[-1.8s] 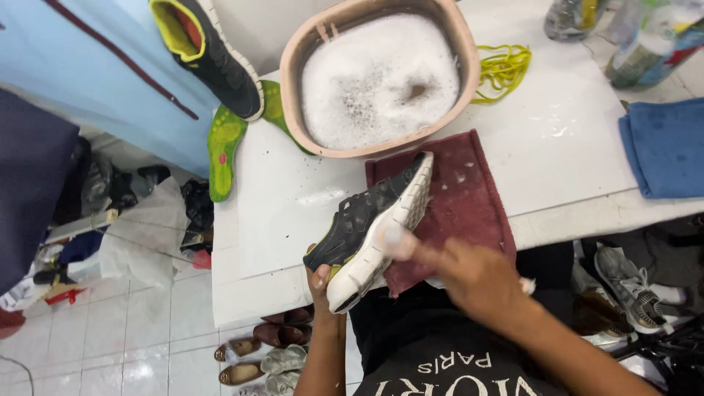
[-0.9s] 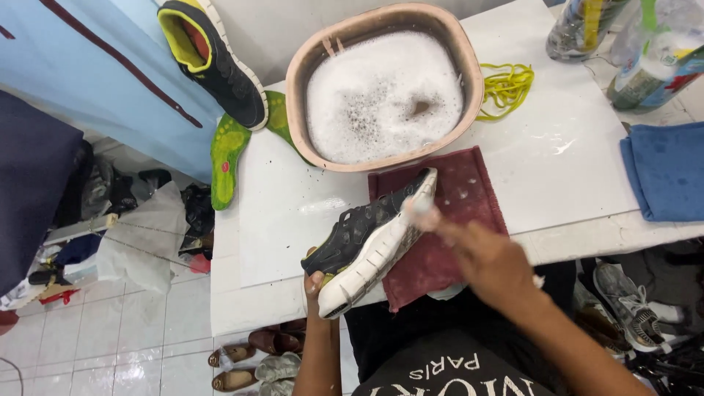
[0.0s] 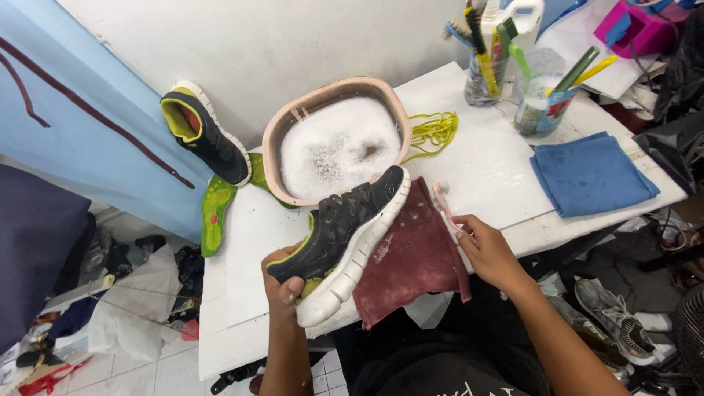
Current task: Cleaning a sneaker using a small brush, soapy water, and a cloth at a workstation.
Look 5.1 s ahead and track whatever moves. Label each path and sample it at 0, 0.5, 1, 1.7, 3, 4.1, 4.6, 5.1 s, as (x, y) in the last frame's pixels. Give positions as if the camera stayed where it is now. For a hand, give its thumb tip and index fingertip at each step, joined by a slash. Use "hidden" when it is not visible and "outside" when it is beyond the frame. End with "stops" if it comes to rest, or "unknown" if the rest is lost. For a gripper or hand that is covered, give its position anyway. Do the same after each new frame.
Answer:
dark sneaker with white sole: (341, 242) (358, 266) (341, 261) (339, 257) (340, 257) (340, 250) (336, 253) (334, 253)
small pink brush: (448, 211) (392, 141) (370, 140) (370, 153) (371, 131) (615, 24) hidden hidden
left hand: (305, 279)/(296, 279) (333, 300)/(332, 284) (314, 294)/(319, 290) (304, 292)/(312, 282) (304, 295)/(310, 282) (304, 289)/(305, 274) (300, 289)/(300, 274) (299, 291)/(299, 277)
right hand: (461, 234)/(452, 222) (410, 142)/(407, 153) (386, 139)/(386, 144) (375, 143)/(376, 153) (391, 126)/(374, 121) (570, 53)/(569, 55) unknown

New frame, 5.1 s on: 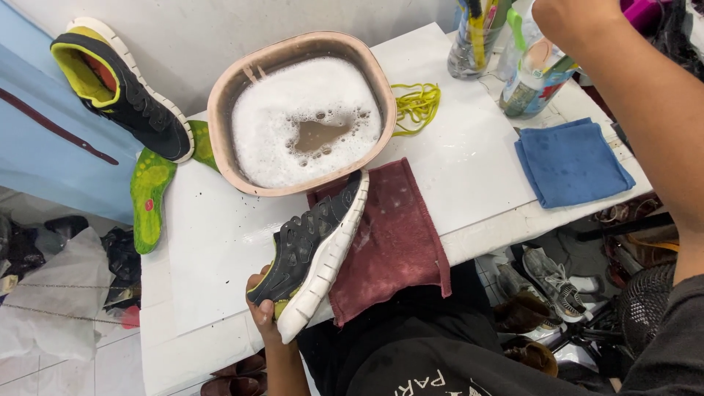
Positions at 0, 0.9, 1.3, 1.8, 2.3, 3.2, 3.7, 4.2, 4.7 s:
dark sneaker with white sole: (310, 253) (314, 255) (317, 253) (320, 252) (329, 244) (344, 237) (344, 237) (350, 243) (355, 221)
small pink brush: hidden (548, 49) (550, 62) (556, 64) stops
maroon cloth: (387, 242) (387, 242) (387, 242) (387, 242) (394, 257) (390, 254) (459, 218) (407, 261) (365, 280)
left hand: (270, 301)/(269, 282) (271, 302)/(276, 288) (275, 299)/(278, 284) (276, 298)/(279, 288) (289, 282)/(289, 281) (319, 274)/(318, 276) (307, 269)/(305, 267) (315, 277)/(316, 268) (329, 271)/(326, 262)

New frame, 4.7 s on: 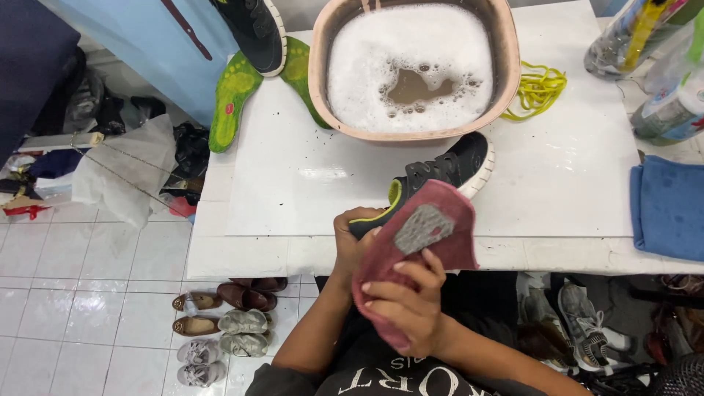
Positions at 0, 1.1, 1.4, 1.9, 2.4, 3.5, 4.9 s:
dark sneaker with white sole: (424, 187) (409, 211) (412, 221) (394, 213) (399, 198) (442, 196) (398, 196)
maroon cloth: (418, 247) (455, 241) (490, 194) (478, 202) (460, 243) (465, 245) (519, 208)
left hand: (381, 226)/(380, 217) (375, 246)/(375, 237) (372, 246)/(373, 237) (355, 226)/(354, 219) (347, 209)/(348, 209) (431, 195)/(434, 203) (415, 203)/(386, 163)
right hand: (388, 315)/(372, 301) (441, 250)/(437, 230) (501, 154)/(494, 159) (462, 220)/(451, 216) (469, 242)/(456, 233) (471, 302)/(478, 265) (565, 206)/(574, 195)

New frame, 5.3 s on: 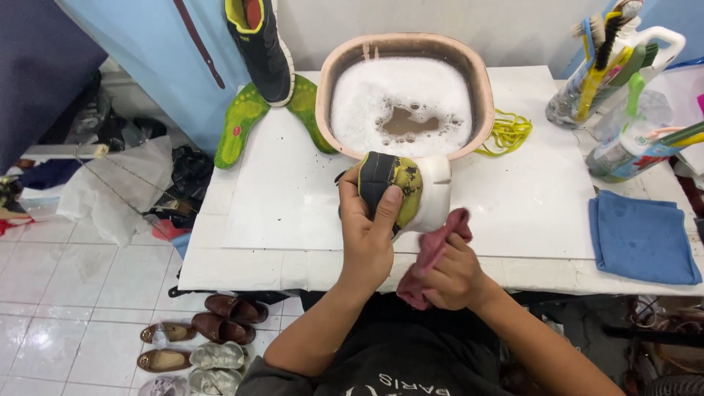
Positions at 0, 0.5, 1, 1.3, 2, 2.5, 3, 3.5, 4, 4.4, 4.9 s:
dark sneaker with white sole: (398, 192) (413, 177) (365, 181) (349, 166) (355, 146) (342, 146) (304, 151) (318, 159) (341, 175) (350, 165) (334, 138)
maroon cloth: (435, 255) (443, 208) (429, 161) (378, 178) (396, 201) (389, 219) (355, 204) (367, 214) (405, 235) (388, 161) (437, 238)
left hand: (388, 189)/(374, 169) (402, 173)/(401, 165) (335, 144)/(350, 139) (334, 137)/(351, 138) (356, 145)/(333, 119) (340, 139)/(320, 122) (293, 141)/(277, 134) (319, 161)/(295, 143) (316, 180)/(307, 154) (342, 195)/(356, 179) (297, 132)/(309, 110)
right hand: (422, 281)/(415, 268) (428, 241)/(420, 232) (442, 191)/(429, 150) (376, 200)/(376, 199) (393, 200)/(393, 201) (385, 246)/(384, 246) (373, 217)/(365, 195) (369, 197)/(365, 193) (400, 229)/(417, 210) (379, 157)/(409, 148) (427, 226)/(431, 208)

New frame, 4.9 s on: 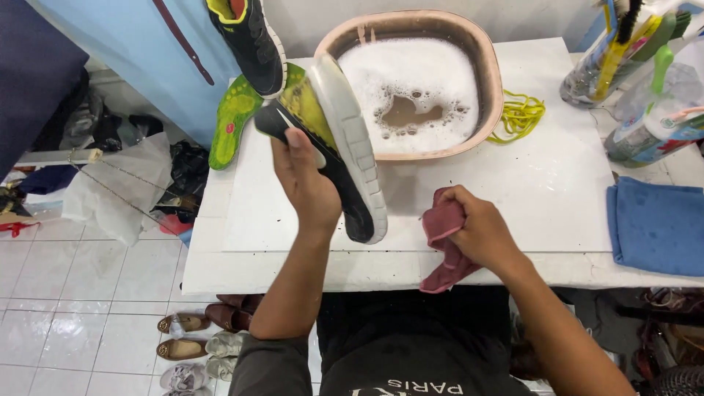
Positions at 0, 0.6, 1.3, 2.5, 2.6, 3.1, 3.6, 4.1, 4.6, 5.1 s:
dark sneaker with white sole: (330, 143) outside outside outside outside outside outside outside outside outside
maroon cloth: (445, 240) (470, 243) stops
left hand: (289, 140)/(302, 113) outside outside outside outside outside outside outside outside outside
right hand: (434, 227)/(438, 208) (405, 94)/(417, 105) outside outside outside (410, 91)/(409, 107) unknown

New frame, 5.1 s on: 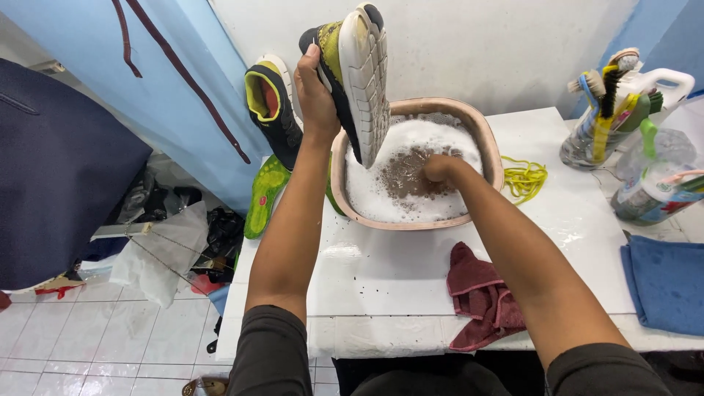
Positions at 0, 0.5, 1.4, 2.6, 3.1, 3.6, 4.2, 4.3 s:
dark sneaker with white sole: (354, 82) (354, 84) (357, 90) (330, 93) (336, 98) (350, 97) stops
left hand: (311, 53)/(335, 62) (311, 53)/(330, 67) (317, 49)/(330, 66) (279, 60)/(298, 73) (285, 70)/(301, 81) (298, 66)/(316, 74) stops
right hand: (423, 169)/(422, 174) outside/(377, 17) (386, 6)/(377, 30) (394, 102)/(389, 114) (406, 157)/(397, 162) unknown

